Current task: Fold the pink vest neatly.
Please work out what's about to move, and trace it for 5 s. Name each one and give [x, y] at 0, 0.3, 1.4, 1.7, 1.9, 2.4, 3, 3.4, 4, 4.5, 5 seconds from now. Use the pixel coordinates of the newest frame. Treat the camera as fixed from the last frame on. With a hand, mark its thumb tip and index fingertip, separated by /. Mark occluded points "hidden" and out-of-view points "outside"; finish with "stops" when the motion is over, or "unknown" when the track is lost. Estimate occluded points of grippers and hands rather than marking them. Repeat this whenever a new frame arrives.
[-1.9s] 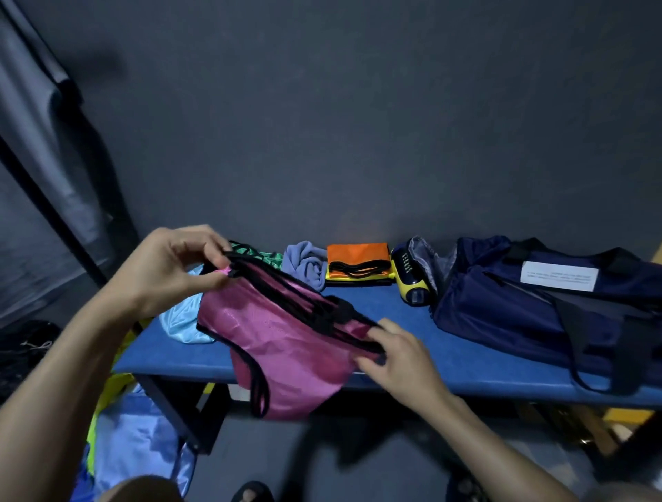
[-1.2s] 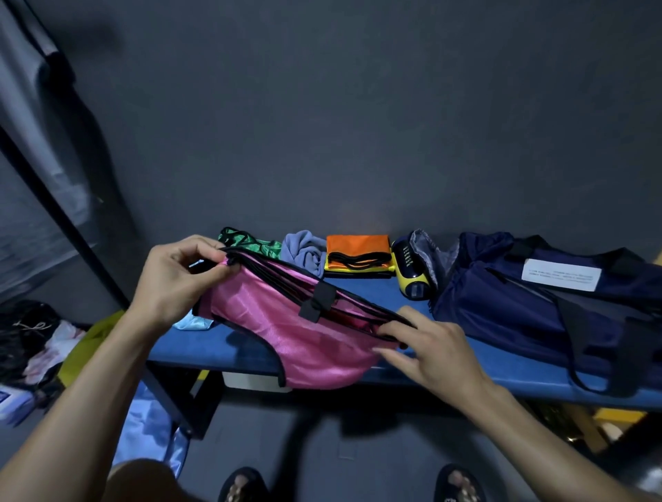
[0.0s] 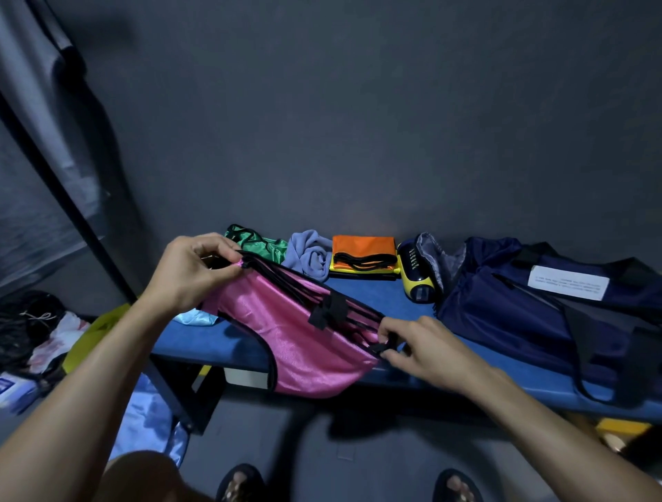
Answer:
pink satin vest with black trim: [300, 333] [303, 336] [306, 335] [312, 349] [318, 357] [330, 343] [326, 337] [322, 331] [319, 324] [326, 322] [326, 328]
left hand: [245, 271]/[237, 263] [252, 275]/[248, 268] [253, 268]/[246, 262] [265, 268]/[257, 261] [272, 272]/[267, 265] [280, 292]/[275, 290] [279, 289]/[274, 292] [276, 283]/[272, 282] [353, 393]/[360, 321] [319, 362]/[340, 336] [384, 397]/[363, 398]
right hand: [385, 351]/[385, 344] [384, 364]/[391, 355] [387, 336]/[400, 340] [395, 353]/[411, 364] [384, 370]/[401, 382] [393, 306]/[410, 311] [380, 295]/[388, 279] [377, 292]/[391, 264] [382, 301]/[390, 276] [388, 313]/[394, 289] [390, 316]/[389, 309]

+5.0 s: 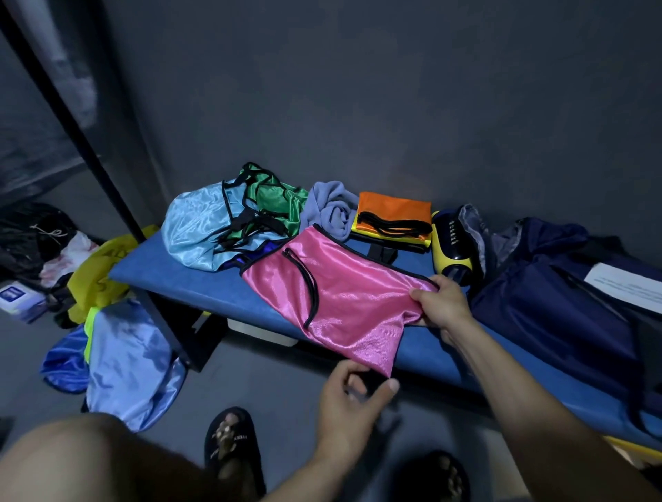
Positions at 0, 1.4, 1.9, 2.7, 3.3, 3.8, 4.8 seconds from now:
pink satin vest with black trim: [339, 295] [337, 322] [337, 313] [326, 306] [335, 299] [324, 296] [340, 282]
left hand: [395, 386]/[372, 382] [345, 402]/[350, 386] [309, 336]/[298, 354] [266, 281]/[271, 298] [325, 314]/[315, 281] [291, 331]/[306, 310] [310, 240]/[306, 228]
right hand: [414, 294]/[415, 286] [415, 376]/[394, 322] [414, 336]/[412, 333] [371, 279]/[378, 297] [366, 277]/[386, 271] [361, 344]/[352, 288] [395, 271]/[398, 292]

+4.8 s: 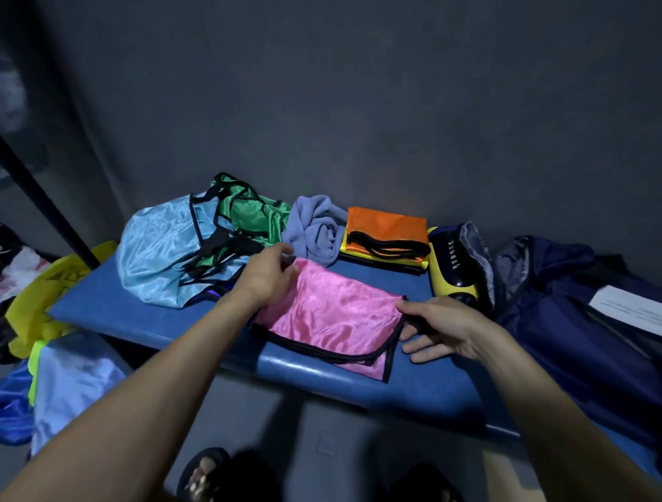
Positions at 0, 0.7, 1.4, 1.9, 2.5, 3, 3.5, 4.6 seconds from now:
pink satin vest with black trim: [331, 316] [330, 317] [325, 315] [322, 313] [323, 312] [330, 310] [330, 312] [349, 317]
left hand: [295, 266]/[289, 251] [371, 333]/[377, 303] [386, 334]/[390, 302] [420, 311]/[396, 312] [392, 323]/[393, 318] [401, 354]/[382, 349] [397, 370]/[403, 326] [356, 401]/[389, 352]
right hand: [394, 303]/[397, 326] [417, 307]/[425, 314] [416, 316]/[437, 328] [419, 315]/[434, 306] [412, 314]/[414, 313] [431, 316]/[413, 318] [419, 381]/[410, 337] [399, 383]/[394, 378]

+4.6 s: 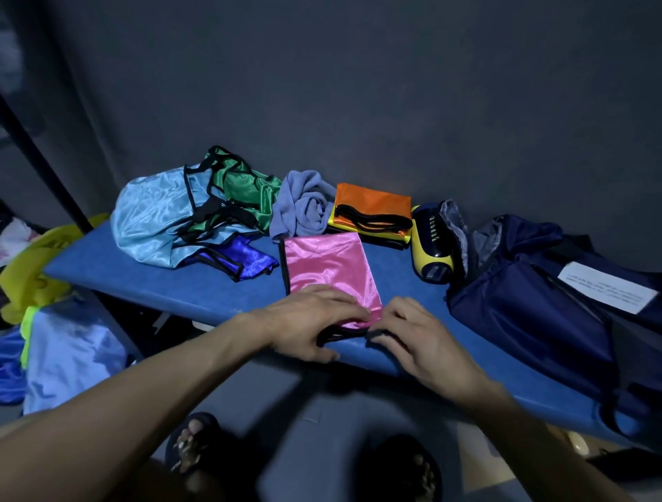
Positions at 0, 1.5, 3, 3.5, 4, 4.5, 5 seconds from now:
pink satin vest with black trim: [331, 277] [336, 290] [350, 304] [347, 284] [367, 218] [366, 199] [374, 208]
left hand: [335, 354]/[367, 311] [316, 322]/[328, 314] [333, 261]/[326, 271] [323, 244]/[324, 255] [349, 196]/[355, 199] [350, 174]/[353, 176] [362, 169]/[356, 171]
right hand: [373, 334]/[370, 331] [368, 351]/[360, 331] [382, 276]/[396, 306] [370, 258]/[388, 249] [373, 174]/[378, 136] [393, 167]/[398, 144] [405, 191]/[408, 182]

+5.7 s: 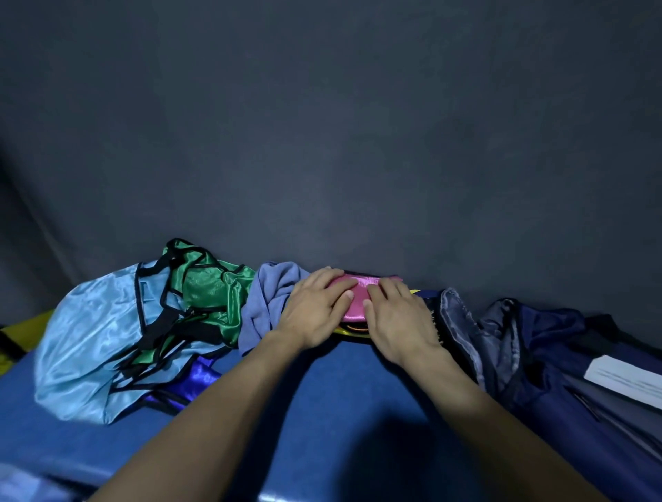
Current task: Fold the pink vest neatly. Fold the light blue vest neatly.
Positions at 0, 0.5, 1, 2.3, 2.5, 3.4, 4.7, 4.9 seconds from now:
pink satin vest with black trim: [359, 297] [356, 300] [372, 302] stops
light blue satin vest with black trim: [97, 340] [97, 340] [97, 340] [54, 319] [15, 247] [93, 348] [308, 381] [297, 371]
left hand: [349, 292]/[355, 283] [347, 290]/[353, 278] [154, 314]/[162, 302] outside outside unknown
right hand: [369, 298]/[374, 291] [360, 302]/[373, 287] [269, 296]/[278, 285] [185, 306]/[175, 275] [121, 244]/[131, 208] [197, 56]/outside outside outside

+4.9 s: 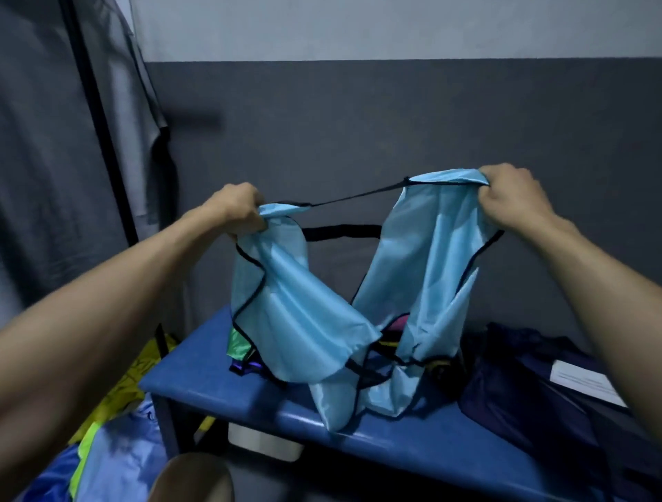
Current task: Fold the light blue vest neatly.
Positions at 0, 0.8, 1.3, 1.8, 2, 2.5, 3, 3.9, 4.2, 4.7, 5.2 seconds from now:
light blue satin vest with black trim: [357, 311] [345, 346] [366, 343] [363, 328] [351, 335] [354, 333] [370, 336] [407, 316] [392, 332] [396, 328] [361, 331]
left hand: [258, 227]/[259, 221] [345, 210]/[338, 230] [368, 221]/[379, 214] [371, 193]/[382, 195] [379, 192]/[379, 210] [379, 194]/[395, 198] [376, 223]/[389, 201] [388, 280]/[366, 290] [391, 227]/[370, 254] [301, 252]/[295, 257] [269, 200]/[266, 200]
right hand: [496, 193]/[479, 195] [395, 209]/[398, 208] [372, 226]/[370, 225] [392, 224]/[382, 219] [402, 195]/[380, 180] [389, 197]/[400, 204] [392, 197]/[413, 205] [407, 135]/[419, 146] [386, 159]/[393, 178] [490, 160]/[491, 173] [506, 226]/[505, 224]

